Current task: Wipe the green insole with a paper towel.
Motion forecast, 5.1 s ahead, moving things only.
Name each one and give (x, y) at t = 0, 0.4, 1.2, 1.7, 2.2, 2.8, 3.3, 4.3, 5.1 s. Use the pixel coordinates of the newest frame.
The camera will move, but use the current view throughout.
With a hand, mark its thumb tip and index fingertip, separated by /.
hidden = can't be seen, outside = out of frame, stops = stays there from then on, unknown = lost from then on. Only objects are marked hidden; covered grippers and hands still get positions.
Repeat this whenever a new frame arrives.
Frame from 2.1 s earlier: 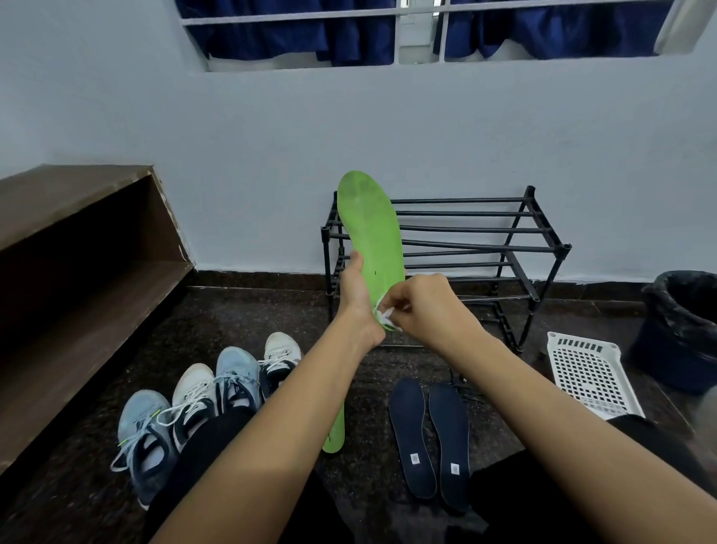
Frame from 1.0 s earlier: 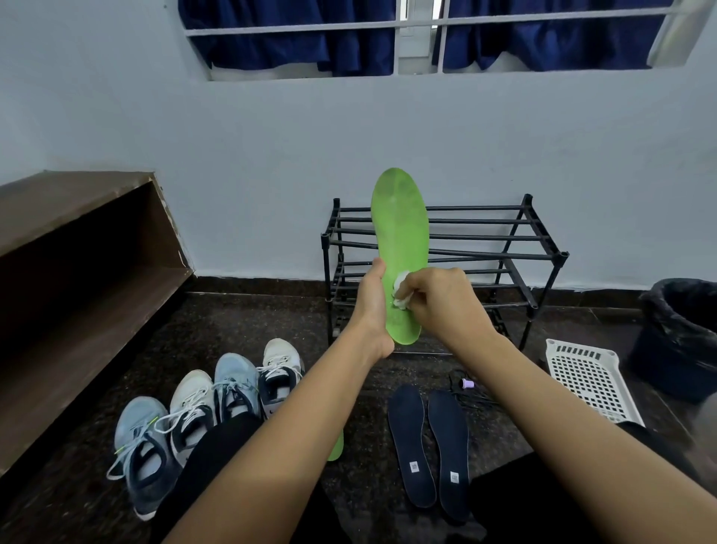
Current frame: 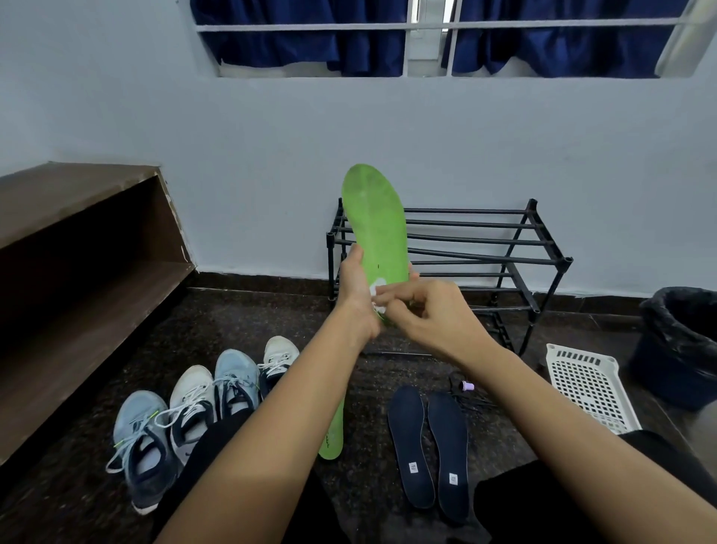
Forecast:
green insole: (381, 245) (408, 258) (406, 261) (396, 254) (386, 253) (408, 251) (419, 258) (393, 248) (396, 246)
small white paper towel wad: (378, 294) (382, 292) (389, 289) (382, 291) (375, 308) (391, 296) (404, 279) (383, 304) (385, 292)
left hand: (361, 243)/(403, 262) (389, 260)/(428, 281) (386, 267)/(423, 282) (379, 256)/(415, 274) (370, 254)/(406, 270) (374, 255)/(427, 275) (398, 266)/(440, 281) (380, 248)/(415, 267) (387, 252)/(416, 264)
right hand: (389, 302)/(372, 301) (397, 298)/(389, 279) (394, 297)/(391, 282) (388, 301)/(378, 293) (382, 313)/(373, 305) (398, 302)/(390, 294) (414, 286)/(404, 277) (392, 308)/(380, 299) (395, 300)/(383, 289)

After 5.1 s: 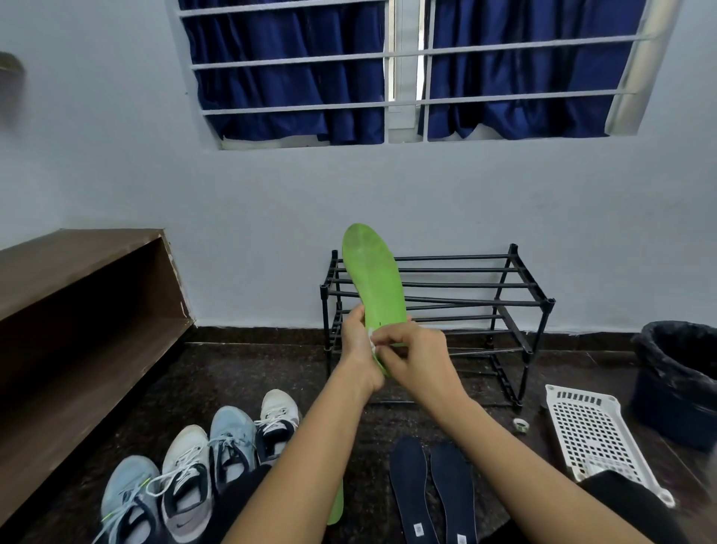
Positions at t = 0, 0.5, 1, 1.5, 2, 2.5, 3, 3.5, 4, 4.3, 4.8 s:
green insole: (381, 299) (402, 305) (397, 315) (385, 314) (410, 323) (396, 316) (386, 321) (398, 319) stops
small white paper towel wad: (372, 344) (387, 327) (385, 340) (376, 359) (399, 341) (390, 341) (380, 359) (387, 338) (385, 349) (384, 343) (386, 340)
left hand: (374, 305)/(400, 315) (389, 315)/(417, 323) (382, 309)/(414, 322) (376, 308)/(407, 320) (401, 324)/(428, 337) (386, 315)/(410, 329) (376, 314)/(403, 328) (384, 317)/(416, 332) stops
right hand: (382, 351)/(370, 341) (397, 331)/(387, 325) (394, 344)/(382, 339) (386, 364)/(375, 358) (410, 345)/(397, 341) (402, 347)/(389, 345) (386, 359)/(374, 353) (396, 342)/(386, 335) (391, 351)/(382, 346) (394, 349)/(382, 343) (395, 345)/(384, 340)

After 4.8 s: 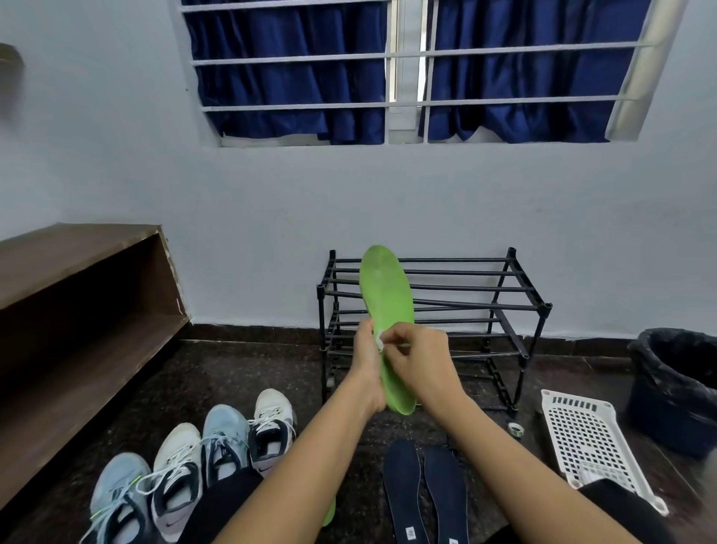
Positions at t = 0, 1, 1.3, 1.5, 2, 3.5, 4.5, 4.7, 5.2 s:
green insole: (392, 323) (402, 338) (384, 329) (391, 330) (381, 330) (389, 331) (383, 332) (395, 345) (383, 332)
small white paper towel wad: (380, 341) (389, 333) (372, 354) (378, 351) (367, 356) (372, 351) (371, 358) (385, 348) (373, 362)
left hand: (379, 320)/(410, 336) (394, 331)/(418, 341) (371, 324)/(393, 335) (375, 319)/(409, 334) (363, 317)/(397, 337) (372, 324)/(398, 334) (364, 313)/(401, 331) (380, 320)/(417, 340) (366, 311)/(397, 329)
right hand: (389, 346)/(378, 341) (398, 339)/(387, 336) (381, 358)/(369, 353) (386, 353)/(375, 349) (373, 360)/(360, 354) (383, 354)/(370, 351) (380, 361)/(367, 358) (394, 351)/(381, 348) (383, 365)/(371, 363)

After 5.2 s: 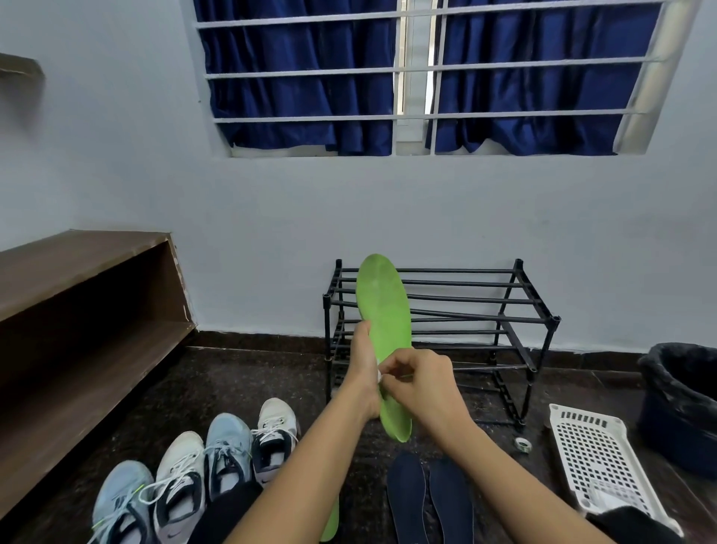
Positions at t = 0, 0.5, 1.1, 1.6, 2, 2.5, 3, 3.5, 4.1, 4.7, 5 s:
green insole: (390, 344) (390, 343) (405, 355) (402, 350) (403, 350) (406, 349) (394, 355) (406, 372) (420, 388) (416, 384) (411, 382)
small white paper towel wad: (380, 375) (379, 370) (401, 356) (398, 368) (399, 367) (402, 360) (384, 367) (395, 357) (404, 351) (399, 356) (395, 362)
left hand: (373, 323)/(405, 342) (373, 322)/(406, 338) (390, 325)/(427, 347) (384, 322)/(425, 344) (383, 318)/(424, 341) (383, 315)/(433, 342) (374, 320)/(409, 340) (384, 324)/(432, 350) (402, 338)/(447, 365) (394, 336)/(438, 362) (390, 330)/(433, 360)
right hand: (390, 379)/(378, 376) (389, 375)/(377, 372) (413, 359)/(398, 357) (410, 370)/(395, 368) (406, 362)/(397, 367) (413, 361)/(400, 359) (395, 370)/(382, 368) (403, 363)/(390, 356) (409, 354)/(402, 349) (404, 360)/(396, 355) (401, 365)/(392, 360)

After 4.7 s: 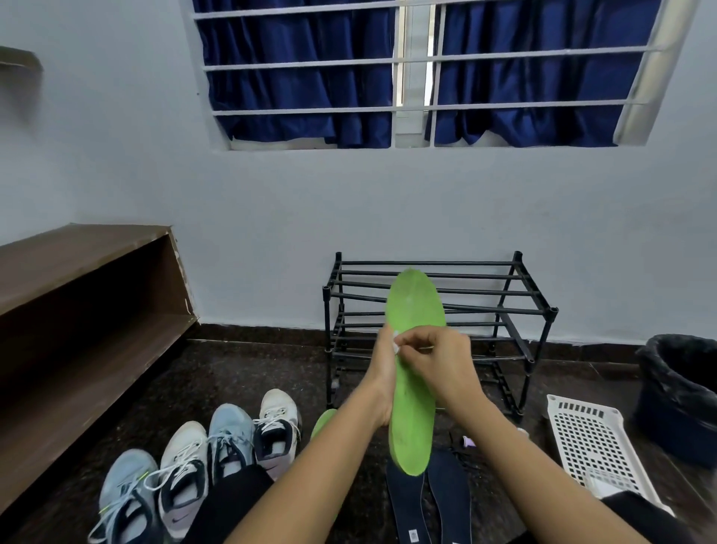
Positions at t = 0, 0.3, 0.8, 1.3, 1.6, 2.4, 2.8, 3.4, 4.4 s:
green insole: (413, 372) (408, 370) (414, 369) (395, 350) (410, 365) (407, 355) (391, 336) (389, 330) (402, 343)
small white paper towel wad: (397, 344) (392, 351) (400, 337) (380, 349) (398, 331) (392, 326) (374, 334) (375, 334) (403, 325)
left hand: (392, 325)/(435, 351) (388, 320)/(430, 348) (395, 322)/(438, 348) (374, 308)/(416, 333) (399, 316)/(438, 338) (396, 312)/(433, 335) (369, 300)/(410, 321) (365, 295)/(410, 315) (380, 306)/(424, 321)
right hand: (401, 348)/(393, 343) (398, 353)/(390, 348) (407, 338)/(397, 329) (386, 354)/(377, 345) (407, 335)/(395, 325) (402, 328)/(391, 319) (383, 340)/(371, 332) (385, 340)/(373, 332) (414, 329)/(401, 327)

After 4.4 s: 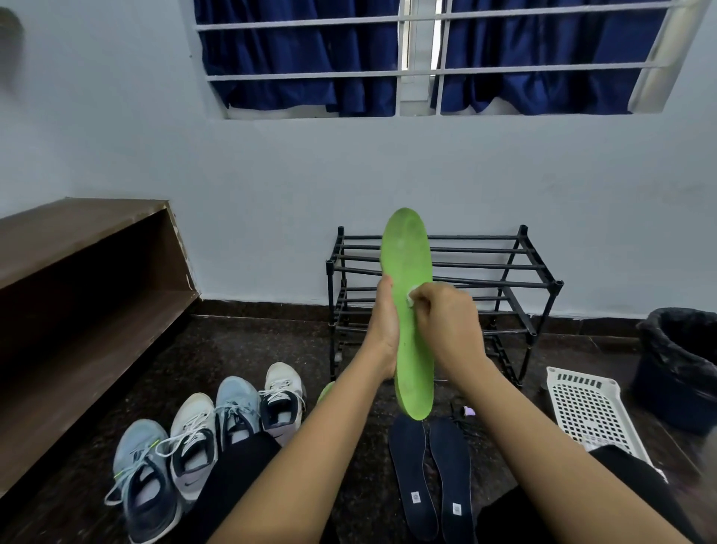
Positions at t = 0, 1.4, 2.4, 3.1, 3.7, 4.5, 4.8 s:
green insole: (410, 314) (418, 331) (404, 328) (414, 345) (419, 348) (423, 357) (409, 340)
small white paper towel wad: (411, 296) (407, 300) hidden (399, 312) (406, 305) (408, 313) (391, 316)
left hand: (388, 277)/(433, 292) (403, 288)/(444, 309) (375, 280)/(430, 310) (399, 304)/(419, 321) (407, 305)/(433, 321) (410, 309)/(443, 329) (385, 291)/(425, 316)
right hand: (423, 299)/(409, 298) (410, 303)/(405, 295) (393, 319)/(386, 311) (401, 315)/(396, 310) (411, 308)/(404, 304) (418, 315)/(409, 310) (399, 327)/(386, 320)

